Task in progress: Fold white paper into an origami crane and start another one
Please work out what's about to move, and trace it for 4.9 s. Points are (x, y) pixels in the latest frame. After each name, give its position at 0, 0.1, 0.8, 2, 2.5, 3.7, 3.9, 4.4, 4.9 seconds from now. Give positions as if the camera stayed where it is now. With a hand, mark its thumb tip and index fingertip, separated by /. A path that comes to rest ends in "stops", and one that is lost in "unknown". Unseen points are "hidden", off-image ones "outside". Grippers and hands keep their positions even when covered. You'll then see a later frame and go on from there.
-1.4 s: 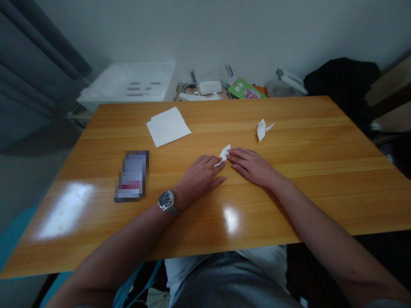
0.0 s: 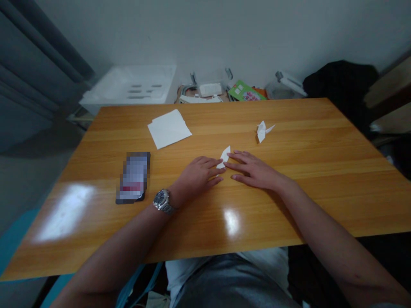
partly folded white paper: (224, 157) (224, 157) (224, 157) (223, 163) (223, 164) stops
left hand: (222, 179)/(226, 170) (221, 179)/(225, 171) (222, 176)/(223, 163) (220, 172)/(223, 163) (219, 167)/(221, 165) stops
right hand: (234, 177)/(224, 165) (233, 176)/(224, 164) (231, 174)/(224, 163) (231, 168)/(224, 166) (229, 168)/(224, 167) stops

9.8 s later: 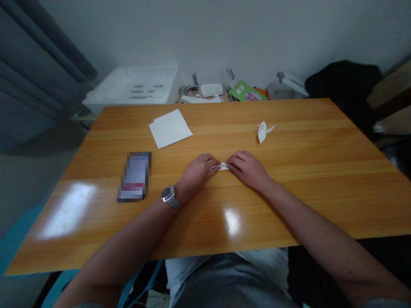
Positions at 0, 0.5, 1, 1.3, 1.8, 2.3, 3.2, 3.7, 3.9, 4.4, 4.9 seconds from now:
left hand: (220, 167)/(220, 166) (220, 167)/(220, 167) (217, 161)/(214, 158) (217, 158)/(215, 158) (218, 159)/(215, 161) (213, 154)/(217, 159) (215, 157)/(213, 159) (218, 159)/(216, 163) (221, 162)/(218, 164) stops

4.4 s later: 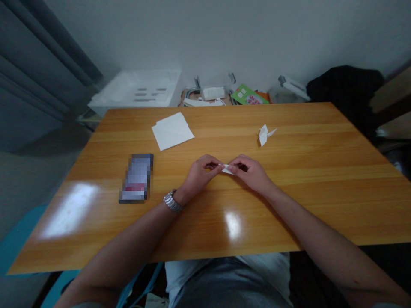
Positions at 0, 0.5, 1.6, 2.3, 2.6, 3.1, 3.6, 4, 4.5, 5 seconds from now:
left hand: (223, 166)/(220, 167) (223, 167)/(220, 168) (217, 161)/(216, 163) (221, 166)/(222, 167) (218, 165)/(219, 166) (221, 167)/(222, 168) (221, 168)/(220, 167) (219, 167)/(220, 165) (214, 163)/(216, 160) (224, 169)/(225, 166)
right hand: (228, 167)/(229, 169) (228, 168)/(229, 169) (228, 168)/(229, 168) (230, 168)/(229, 167) (233, 166)/(232, 167) (233, 166)/(232, 165) (236, 165)/(235, 165) (238, 164)/(237, 164) (238, 162)/(238, 162) (231, 167)/(231, 168)

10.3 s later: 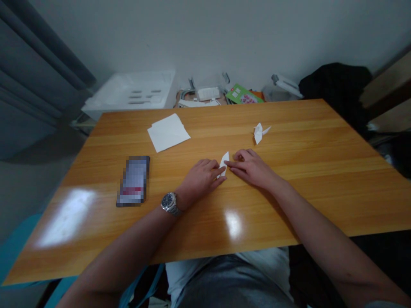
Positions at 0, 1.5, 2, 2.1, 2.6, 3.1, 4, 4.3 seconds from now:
left hand: (225, 179)/(225, 170) (221, 186)/(228, 175) (216, 178)/(223, 170) (216, 178)/(223, 169) (221, 181)/(225, 169) (222, 180)/(225, 168) (218, 172)/(218, 169) (216, 171)/(216, 170)
right hand: (231, 169)/(225, 164) (230, 167)/(220, 160) (232, 167)/(222, 159) (231, 167)/(222, 160) (230, 169)/(223, 156) (231, 164)/(226, 151) (229, 166)/(226, 168) (228, 168)/(227, 168)

